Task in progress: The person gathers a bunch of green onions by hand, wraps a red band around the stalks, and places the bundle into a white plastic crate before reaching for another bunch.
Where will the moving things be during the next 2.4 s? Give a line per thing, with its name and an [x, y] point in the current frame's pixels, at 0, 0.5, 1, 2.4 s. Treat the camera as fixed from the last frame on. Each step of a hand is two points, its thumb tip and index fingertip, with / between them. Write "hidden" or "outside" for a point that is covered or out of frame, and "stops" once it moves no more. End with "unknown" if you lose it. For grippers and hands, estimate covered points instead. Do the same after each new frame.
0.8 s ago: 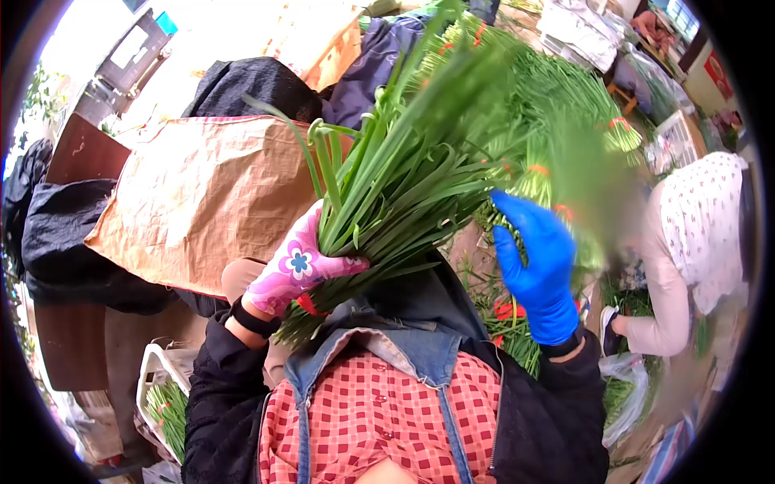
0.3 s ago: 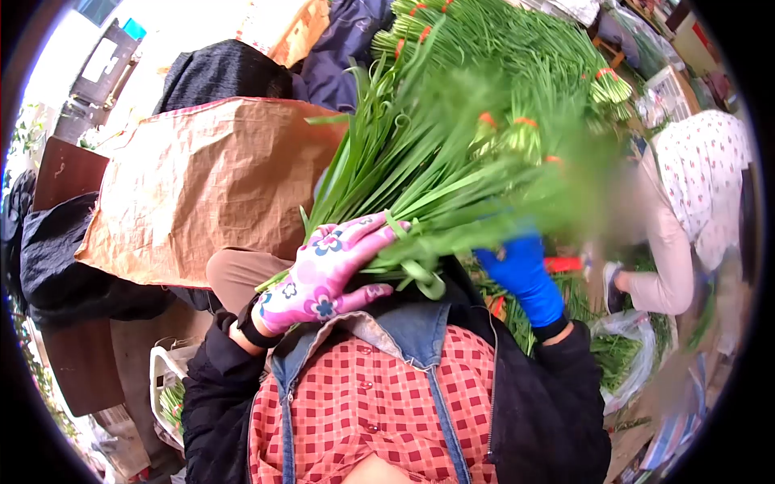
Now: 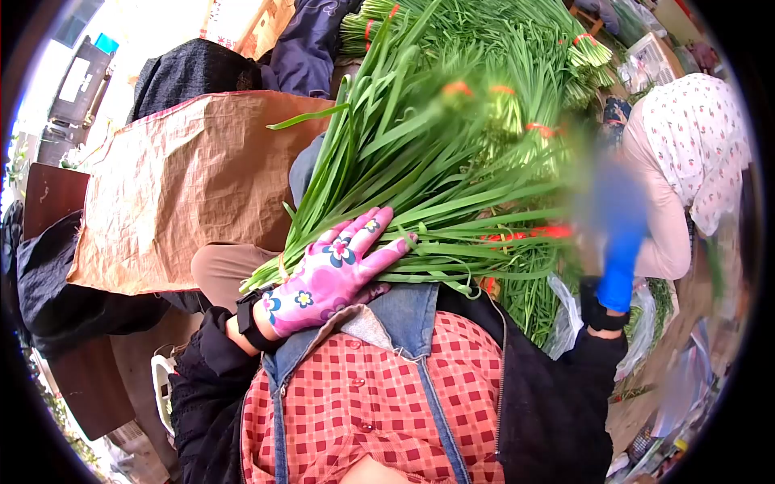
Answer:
bunch of green onions with red band: [381, 194] [372, 192] [386, 209] [314, 158]
left hand: [384, 286]/[410, 235] [389, 294]/[412, 247] [335, 194]/[320, 142] [277, 174]/[287, 161]
right hand: [611, 179]/[604, 166] [405, 214]/[396, 178] [421, 242]/[418, 206] [480, 130]/[476, 119]

